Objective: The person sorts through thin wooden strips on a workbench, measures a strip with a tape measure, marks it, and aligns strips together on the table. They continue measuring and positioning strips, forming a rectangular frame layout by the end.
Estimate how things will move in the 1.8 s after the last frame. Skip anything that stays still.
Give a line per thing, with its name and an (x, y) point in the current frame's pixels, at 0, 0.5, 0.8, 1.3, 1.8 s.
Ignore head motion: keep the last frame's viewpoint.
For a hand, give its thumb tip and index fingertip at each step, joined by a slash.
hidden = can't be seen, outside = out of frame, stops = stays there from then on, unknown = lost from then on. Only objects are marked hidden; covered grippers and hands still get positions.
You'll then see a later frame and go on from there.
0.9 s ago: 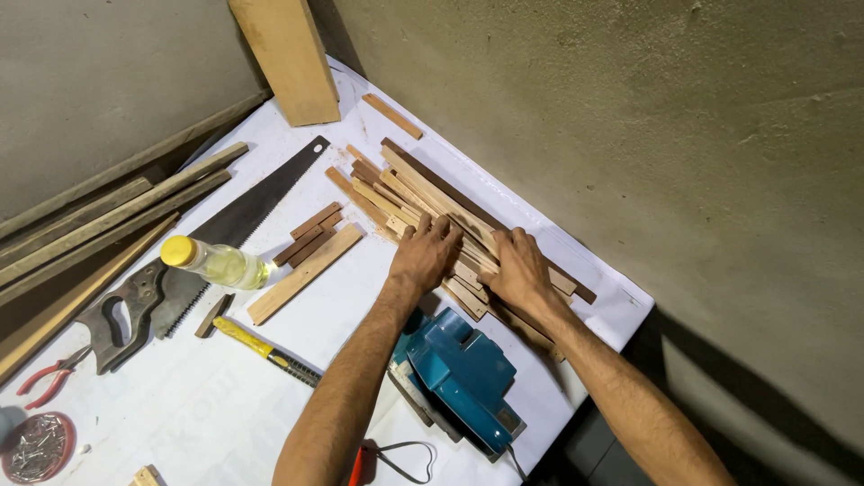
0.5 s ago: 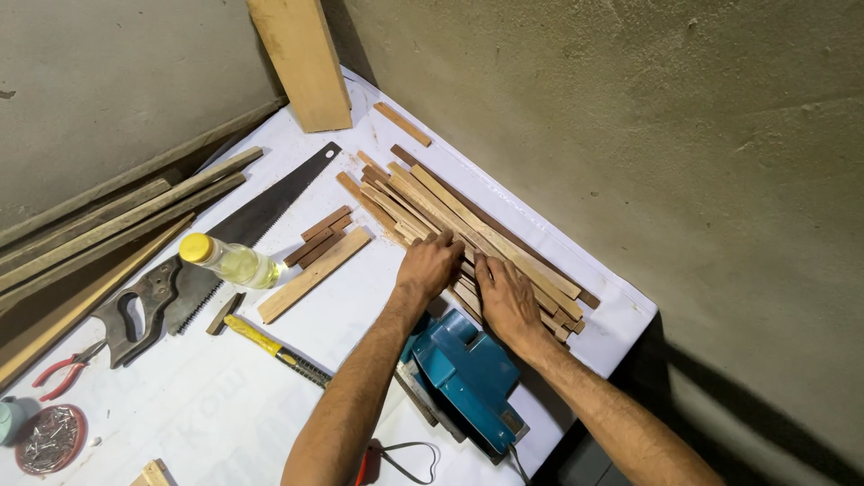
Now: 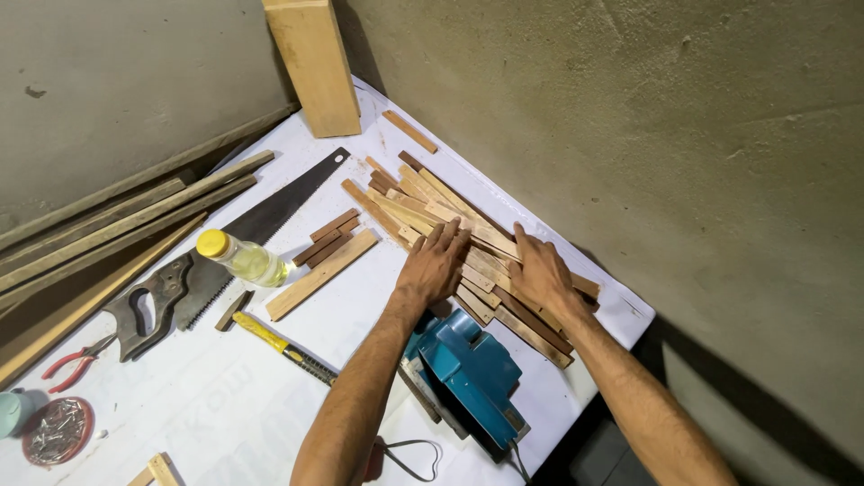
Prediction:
pile of thin wooden strips: (479, 254) (477, 226) stops
left hand: (461, 270)/(466, 229) (383, 285)/(381, 264) (251, 367)/(241, 351) outside outside
right hand: (510, 263)/(520, 225) (418, 267)/(421, 233) (282, 344)/(281, 310) outside/(74, 477) outside/(32, 479)

